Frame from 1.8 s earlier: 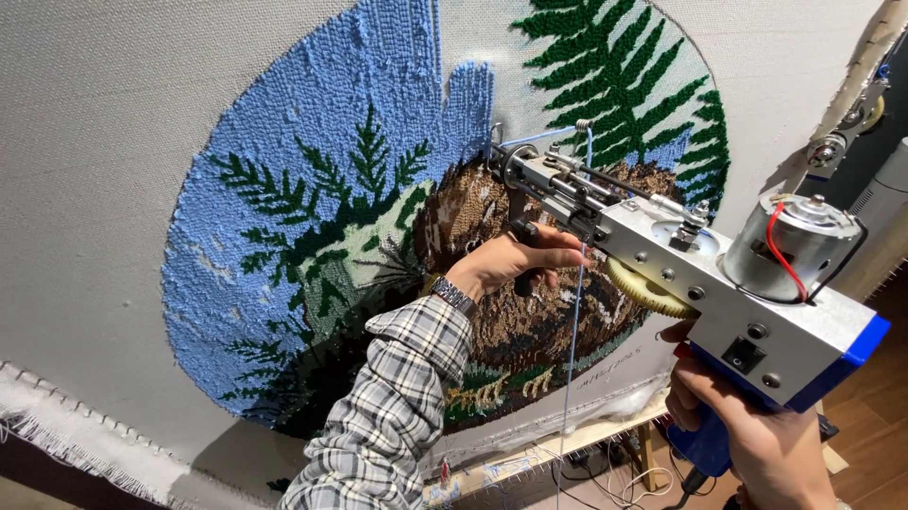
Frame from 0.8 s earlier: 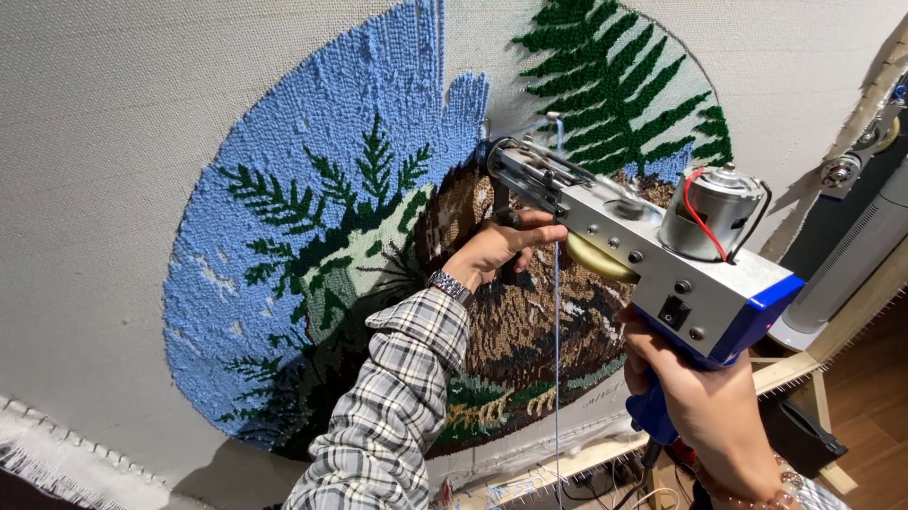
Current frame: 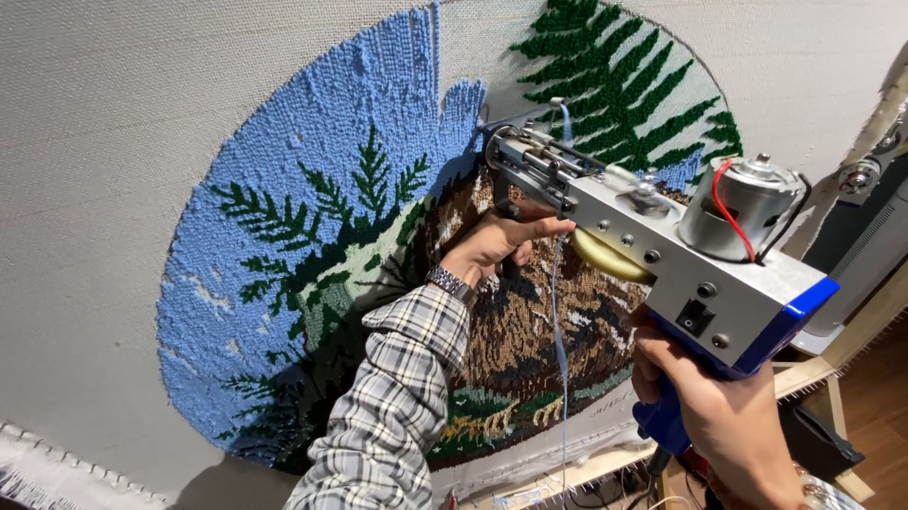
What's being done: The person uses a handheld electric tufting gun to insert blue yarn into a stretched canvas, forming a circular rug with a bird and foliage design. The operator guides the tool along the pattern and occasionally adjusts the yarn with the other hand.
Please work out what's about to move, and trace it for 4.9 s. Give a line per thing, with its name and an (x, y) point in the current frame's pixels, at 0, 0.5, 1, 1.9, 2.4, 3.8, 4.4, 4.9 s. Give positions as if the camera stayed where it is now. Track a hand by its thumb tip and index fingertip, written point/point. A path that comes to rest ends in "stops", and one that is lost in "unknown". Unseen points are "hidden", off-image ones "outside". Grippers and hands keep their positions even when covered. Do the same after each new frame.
silver and blue tufting gun: (667, 252) (670, 254) (685, 246) (706, 223) (747, 229) (668, 289) (614, 287) (617, 288)
blue yarn strand: (558, 309) (569, 306) (572, 303) (551, 294) (581, 295) (555, 349) (551, 340) (568, 340)
left hand: (562, 230)/(566, 221) (556, 226)/(563, 225) (562, 217)/(570, 212) (574, 193)/(580, 193) (584, 223)/(607, 205) (563, 280)/(561, 274) (531, 257)/(540, 259) (537, 250)/(540, 258)
right hand: (645, 336)/(637, 333) (646, 340)/(640, 330) (652, 335)/(660, 324) (667, 322)/(677, 328) (716, 321)/(685, 295) (657, 386)/(654, 385) (616, 389)/(625, 354) (615, 386)/(622, 367)

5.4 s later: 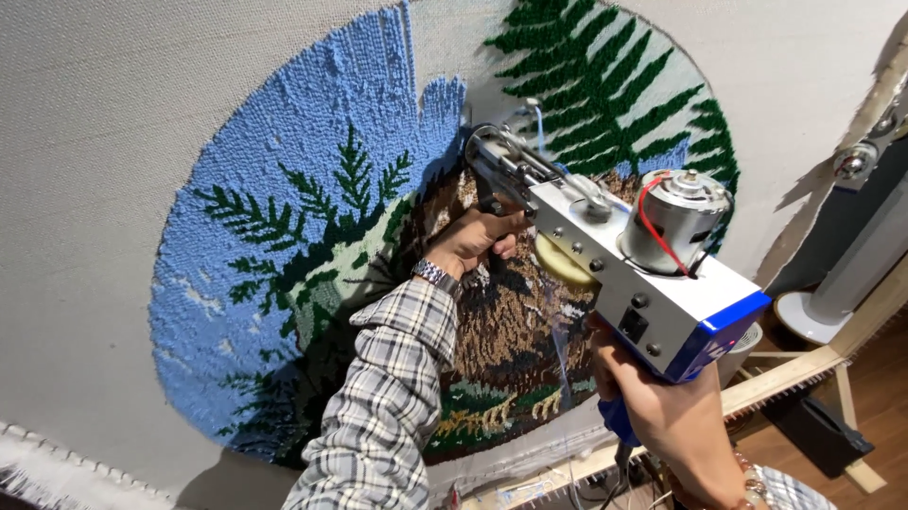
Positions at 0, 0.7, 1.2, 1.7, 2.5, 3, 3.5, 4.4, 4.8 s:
silver and blue tufting gun: (613, 258) (635, 255) (663, 247) (673, 236) (733, 246) (764, 294) (723, 332) (719, 347) (700, 344)
blue yarn strand: (556, 319) (542, 314) (589, 307) (589, 298) (572, 300) (573, 324) (568, 348) (584, 361) (566, 360)
left hand: (525, 218)/(534, 226) (532, 216)/(535, 213) (547, 200)/(551, 202) (543, 189)/(562, 181) (567, 232)/(587, 223) (574, 254)/(598, 239) (472, 224)/(471, 217) (431, 205)/(421, 198) (423, 184)/(423, 182)
right hand: (600, 352)/(599, 359) (613, 344)/(613, 357) (637, 336)/(636, 355) (638, 342)/(645, 348) (713, 345)/(683, 323) (740, 386)/(707, 350) (715, 441)/(702, 405) (707, 429)/(703, 411) (687, 426)/(699, 399)

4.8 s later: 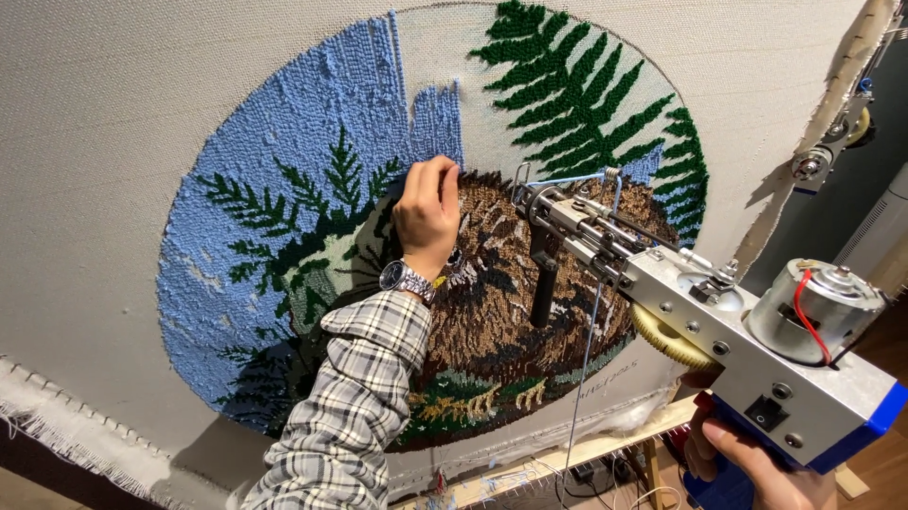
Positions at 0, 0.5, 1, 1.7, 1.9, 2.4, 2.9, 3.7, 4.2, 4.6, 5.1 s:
silver and blue tufting gun: (726, 340) (729, 342) (731, 343) (728, 343) (728, 346) (730, 349) (724, 347) (699, 311) (634, 288) (620, 292) (652, 287)
blue yarn strand: (589, 351) (595, 352) (599, 355) (596, 354) (596, 357) (595, 360) (588, 358) (564, 347) (556, 335) (549, 336) (574, 333)
left hand: (453, 172)/(452, 170) (457, 161)/(455, 153) (467, 163)/(461, 151) (460, 167)/(455, 159) (466, 186)/(458, 184) (452, 186)/(452, 185) (518, 265)/(533, 252) (572, 283)/(577, 279) (557, 258)/(556, 256) (544, 259)/(538, 246) (556, 249)/(560, 235)
right hand: (711, 420)/(723, 394) (715, 422)/(731, 396) (716, 424)/(722, 405) (716, 433)/(722, 405) (714, 439)/(743, 405) (713, 455)/(723, 429) (710, 439)/(701, 409) (687, 396)/(682, 372) (630, 384)/(633, 371) (615, 397)/(625, 373) (638, 385)/(641, 380)

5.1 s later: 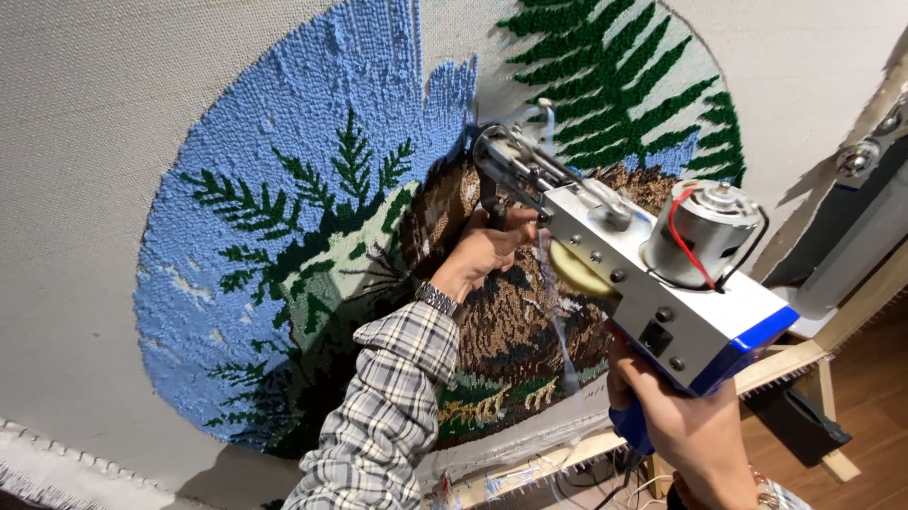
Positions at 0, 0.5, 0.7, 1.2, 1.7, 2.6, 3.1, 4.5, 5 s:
silver and blue tufting gun: (631, 269) (711, 284) (743, 291) (709, 301) (723, 300) (730, 308) (702, 303) (605, 274) (614, 275)
blue yarn strand: (556, 319) (551, 332) (555, 333) (571, 333) (580, 332) (582, 334) (567, 332) (540, 327) (558, 323)
left hand: (536, 235)/(539, 221) (558, 267)/(570, 263) (569, 264)/(579, 261) (526, 239)/(542, 231) (471, 178)/(481, 181) (480, 179)/(471, 169) (546, 279)/(554, 250) (536, 243)/(515, 236) (536, 237)/(532, 236)
right hand: (619, 367)/(622, 362) (689, 367)/(680, 348) (715, 379)/(693, 362) (694, 386)/(696, 357) (709, 381)/(688, 353) (719, 396)/(707, 353) (697, 415)/(696, 394) (594, 368)/(604, 344) (595, 371)/(608, 339)

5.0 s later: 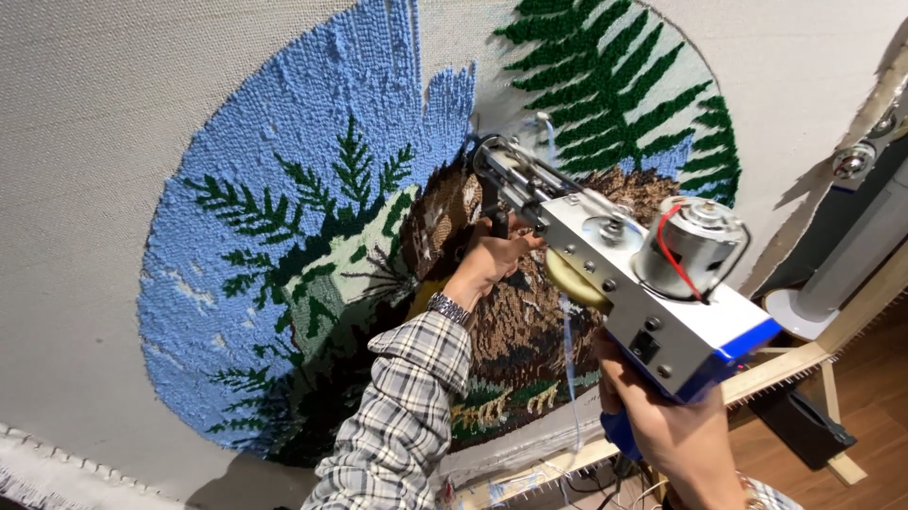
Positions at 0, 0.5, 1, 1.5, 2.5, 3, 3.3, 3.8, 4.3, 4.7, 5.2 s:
silver and blue tufting gun: (623, 278) (627, 273) (650, 264) (660, 243) (763, 292) (690, 318) (678, 316) (606, 283) (602, 278) (618, 279) (624, 274)
blue yarn strand: (566, 326) (549, 317) (593, 315) (558, 303) (565, 336) (551, 363) (543, 364) (529, 335) (529, 331) (556, 330) (546, 325)
left hand: (544, 239)/(539, 239) (543, 230)/(540, 237) (554, 218)/(549, 211) (552, 200)/(549, 198) (572, 256)/(582, 253) (561, 294)/(571, 285) (556, 293)/(566, 284) (531, 258)/(529, 254) (523, 246)/(526, 234) (524, 237)/(527, 246) (526, 222)/(538, 219)
right hand: (605, 374)/(618, 342) (604, 370)/(611, 344) (626, 360)/(630, 333) (633, 343)/(630, 308) (726, 387)/(706, 377) (682, 411)/(694, 413) (666, 405)/(663, 399) (599, 386)/(603, 370) (588, 373)/(588, 375) (597, 381)/(592, 379) (608, 375)/(606, 382)

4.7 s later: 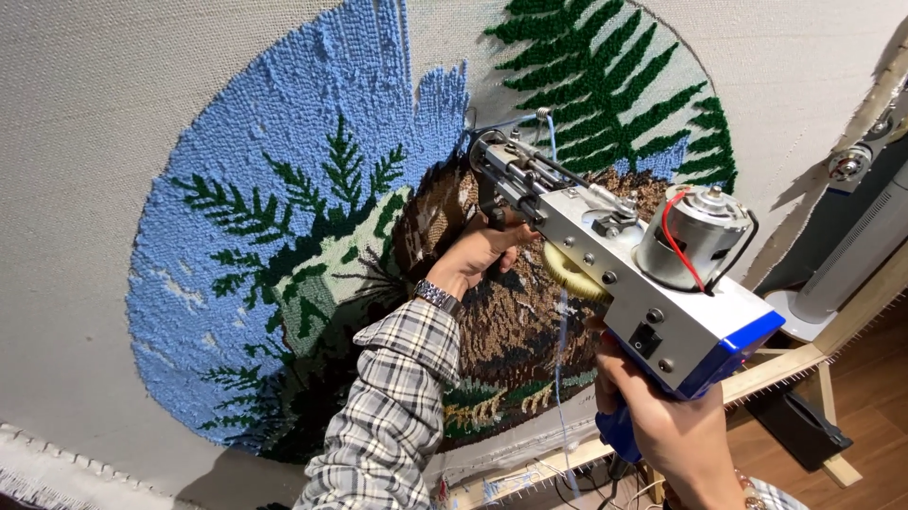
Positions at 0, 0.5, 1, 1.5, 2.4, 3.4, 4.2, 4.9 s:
silver and blue tufting gun: (624, 272) (631, 266) (653, 254) (685, 238) (749, 285) (549, 304) (411, 340) (448, 362)
blue yarn strand: (562, 323) (552, 318) (560, 307) (563, 301) (580, 328) (441, 377) (346, 448) (380, 450)
left hand: (531, 231)/(533, 241) (533, 216)/(545, 213) (536, 206)/(547, 219) (553, 203)/(567, 194) (574, 261)/(594, 245) (422, 332)/(435, 339) (314, 401)/(343, 424) (342, 403)/(366, 406)
right hand: (604, 371)/(599, 369) (616, 364)/(614, 371) (627, 354)/(631, 350) (655, 350)/(662, 351) (737, 362)/(699, 344) (590, 368)/(568, 315) (451, 176)/(449, 166) (470, 183)/(474, 179)

